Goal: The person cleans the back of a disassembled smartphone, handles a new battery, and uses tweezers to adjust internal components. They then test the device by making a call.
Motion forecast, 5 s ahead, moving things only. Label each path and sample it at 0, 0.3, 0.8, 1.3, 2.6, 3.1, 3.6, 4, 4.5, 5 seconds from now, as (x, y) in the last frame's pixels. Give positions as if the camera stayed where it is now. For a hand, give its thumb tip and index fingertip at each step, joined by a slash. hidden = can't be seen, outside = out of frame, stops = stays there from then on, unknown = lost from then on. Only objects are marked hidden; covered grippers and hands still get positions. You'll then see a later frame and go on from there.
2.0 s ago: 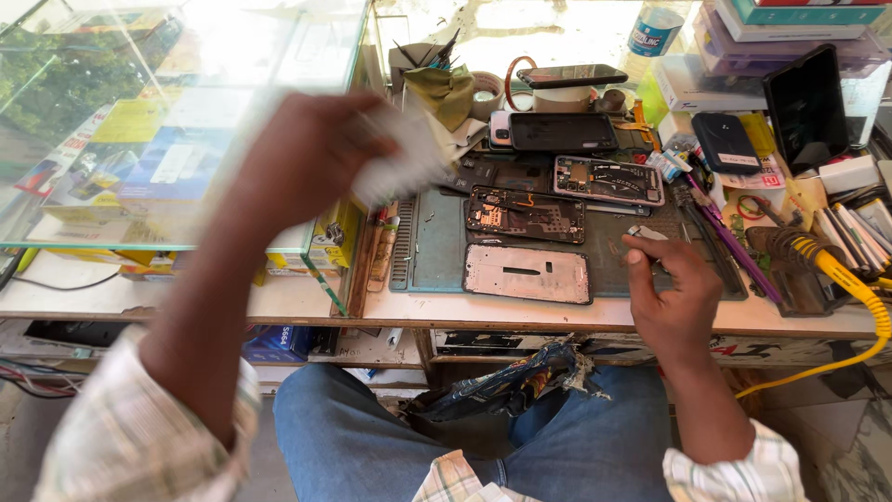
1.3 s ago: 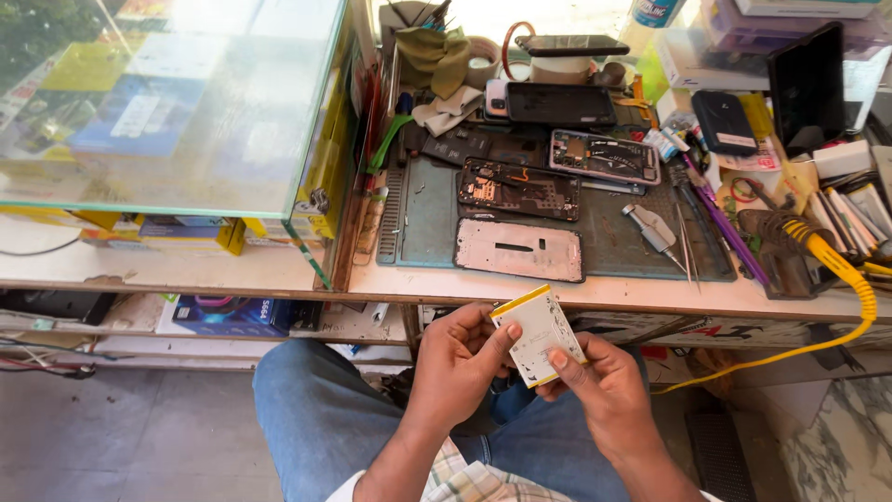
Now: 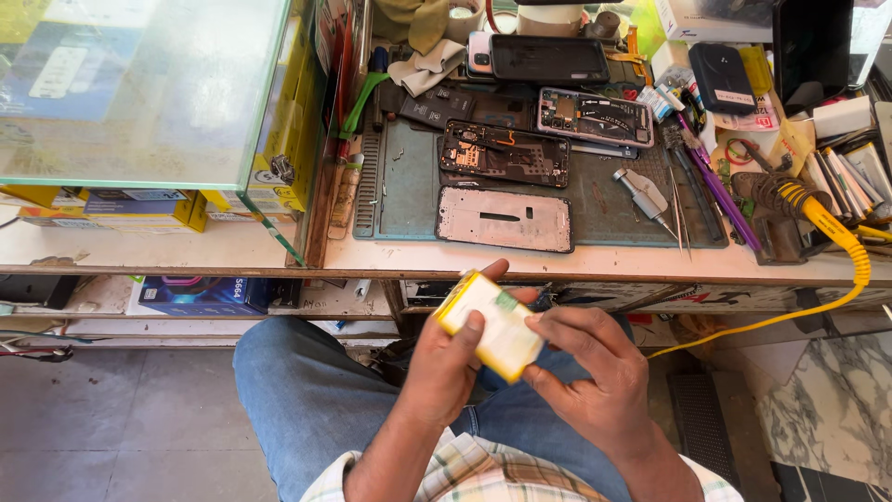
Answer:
white battery with yellow edges: (489, 326) (477, 329) (487, 326) (496, 334) (457, 335) (457, 340) (424, 381) (448, 385) (462, 389) (458, 390)
small piece of beige tape: hidden (515, 361) hidden hidden (555, 363) (512, 293) (591, 303) (659, 305) (730, 307) (730, 307)
left hand: (482, 310)/(500, 264) (467, 298)/(491, 272) (486, 311)/(498, 271) (510, 336)/(515, 311) (470, 328)/(475, 299) (470, 333)/(477, 307) (435, 373)/(445, 334) (460, 377)/(470, 342) (474, 381)/(482, 349) (470, 384)/(481, 355)
right hand: (526, 364)/(532, 323) (519, 367)/(528, 317) (530, 345)/(536, 315) (541, 344)/(558, 313) (558, 378)/(587, 324) (518, 301)/(535, 259) (595, 329)/(611, 284) (738, 301)/(764, 270) (729, 293)/(760, 272) (733, 324)/(739, 286)

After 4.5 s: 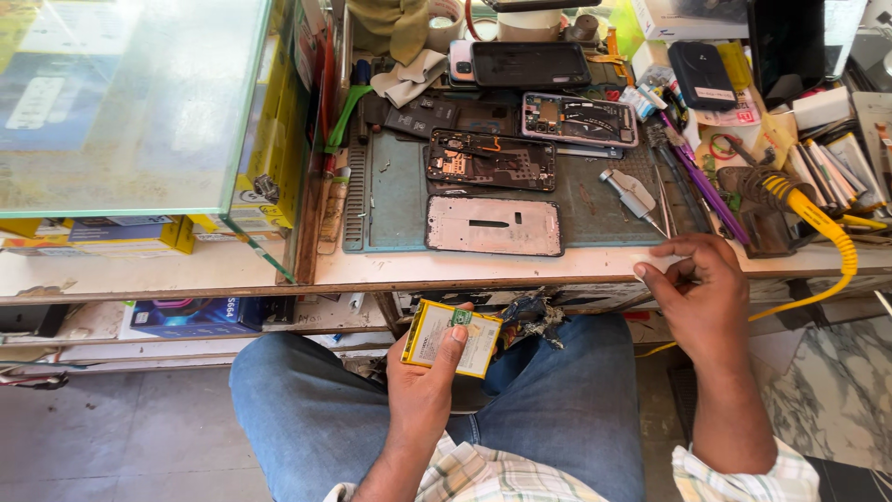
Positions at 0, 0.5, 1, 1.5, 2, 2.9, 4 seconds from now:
white battery with yellow edges: (453, 339) (451, 339) (468, 344) (493, 350) (479, 341) (494, 349) (322, 163)
left hand: (461, 330)/(466, 311) (458, 331)/(466, 315) (453, 327)/(482, 315) (472, 339)/(480, 327) (457, 330)/(465, 315) (457, 331)/(459, 318) (434, 331)/(457, 319)
right hand: (639, 266)/(658, 250) (640, 287)/(642, 260) (560, 344)/(555, 319) (524, 358)/(523, 348) (470, 400)/(500, 309) (506, 362)/(480, 351) (340, 239)/(336, 158)

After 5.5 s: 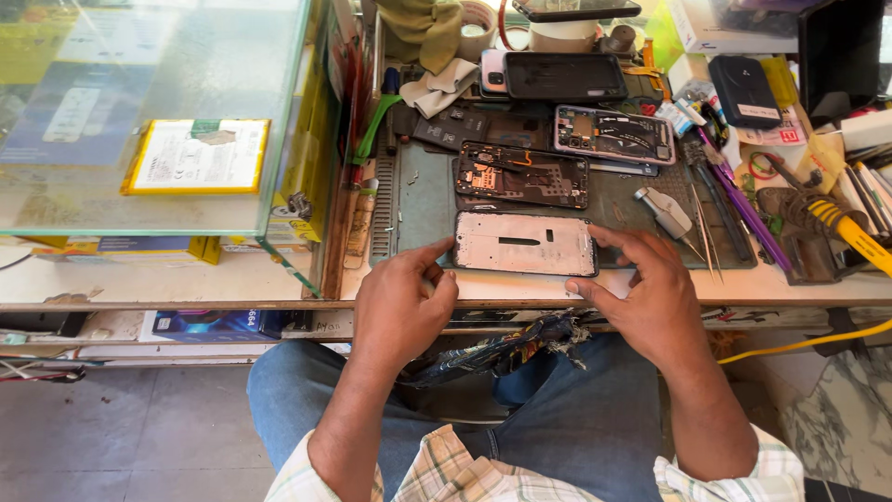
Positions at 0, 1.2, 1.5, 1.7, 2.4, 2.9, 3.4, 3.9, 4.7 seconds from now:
phone midframe with silver plate: (524, 244) (544, 241) (535, 235) (534, 233) (540, 235) (546, 239) (545, 243) (544, 242) (537, 238)
left hand: (451, 275)/(453, 239) (466, 232)/(464, 219) (461, 229)/(455, 209) (460, 234)/(455, 209) (463, 233)/(460, 206) (466, 237)/(463, 212) (468, 240)/(465, 215) (469, 243)/(463, 217) (516, 280)/(461, 206)
right hand: (569, 288)/(593, 228) (622, 224)/(608, 226) (615, 217)/(599, 204) (613, 217)/(600, 203) (621, 225)/(610, 206) (628, 239)/(619, 216) (626, 233)/(617, 211) (620, 227)/(613, 206) (612, 227)/(605, 210)

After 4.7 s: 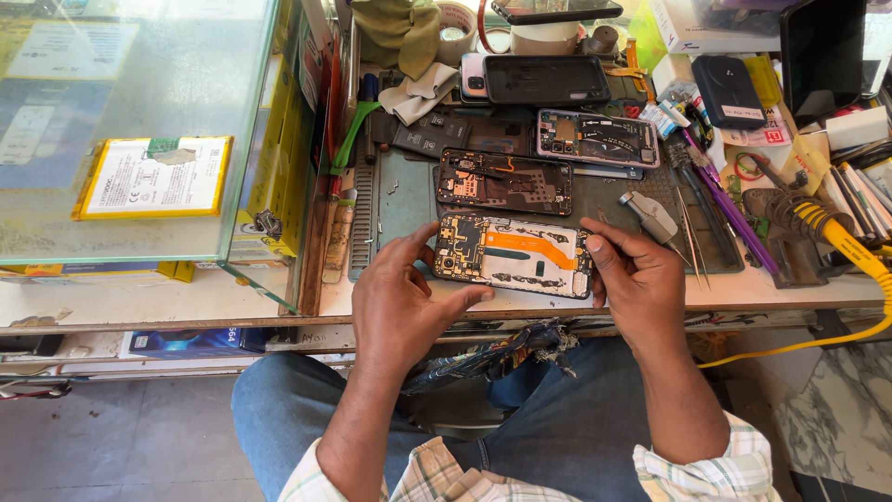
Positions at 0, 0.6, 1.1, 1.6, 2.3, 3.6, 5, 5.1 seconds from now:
phone midframe with silver plate: (513, 255) (517, 256) (514, 251) (520, 229) (513, 248) stops
large black smartphone: (824, 59) (824, 59) (824, 59) (824, 59) (824, 59) (824, 59) (857, 25) (862, 27)
left hand: (491, 300)/(434, 224) (470, 295)/(437, 226) (473, 289)/(433, 223) (465, 261)/(435, 196) (457, 277)/(438, 249) (457, 293)/(421, 241) (463, 278)/(423, 233) (464, 277)/(424, 232)
right hand: (590, 242)/(583, 224) (592, 241)/(585, 224) (588, 244)/(584, 218) (598, 240)/(610, 219) (591, 275)/(591, 264) (624, 246)/(641, 207) (792, 48)/outside (803, 41)/outside

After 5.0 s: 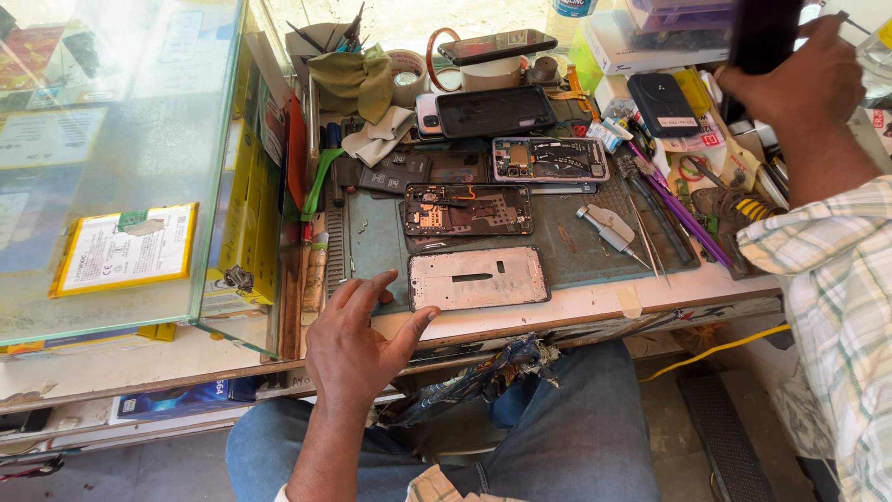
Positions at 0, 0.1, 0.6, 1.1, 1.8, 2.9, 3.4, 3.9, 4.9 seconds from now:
right hand: (710, 68)/(810, 16) (718, 61)/(816, 20) (713, 57)/(819, 20) (672, 58)/(712, 22) (517, 316)/(529, 258) (509, 322)/(530, 252) (509, 321)/(528, 249) (509, 321)/(524, 245) (520, 330)/(525, 289)

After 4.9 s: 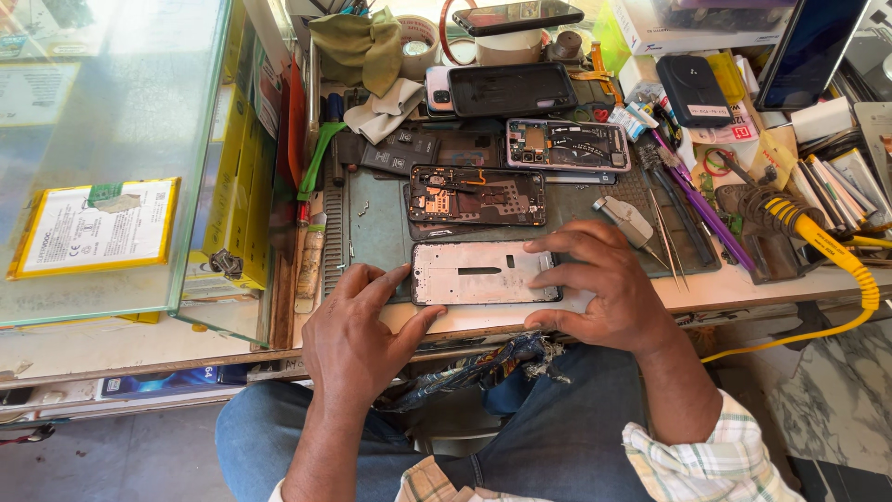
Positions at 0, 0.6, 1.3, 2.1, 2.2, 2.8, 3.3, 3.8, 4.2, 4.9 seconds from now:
metal tweezers: (666, 240) (666, 240) (668, 246) (709, 199) (714, 210) (633, 245) (610, 264) (594, 270) (593, 265) (589, 261)
left hand: (440, 310)/(402, 268) (441, 310)/(403, 267) (445, 321)/(400, 255) (462, 319)/(407, 244) (464, 318)/(405, 244) (465, 310)/(409, 230) (470, 315)/(403, 249) (480, 326)/(403, 261) (506, 341)/(416, 255) (501, 327)/(418, 255)
right hand: (530, 331)/(538, 287) (527, 317)/(563, 265) (669, 237)/(671, 221) (699, 209)/(703, 191) (708, 203)/(706, 197) (601, 240)/(601, 226) (574, 256)/(577, 239) (557, 261)/(558, 248) (554, 259)/(555, 245) (550, 255)/(550, 243)

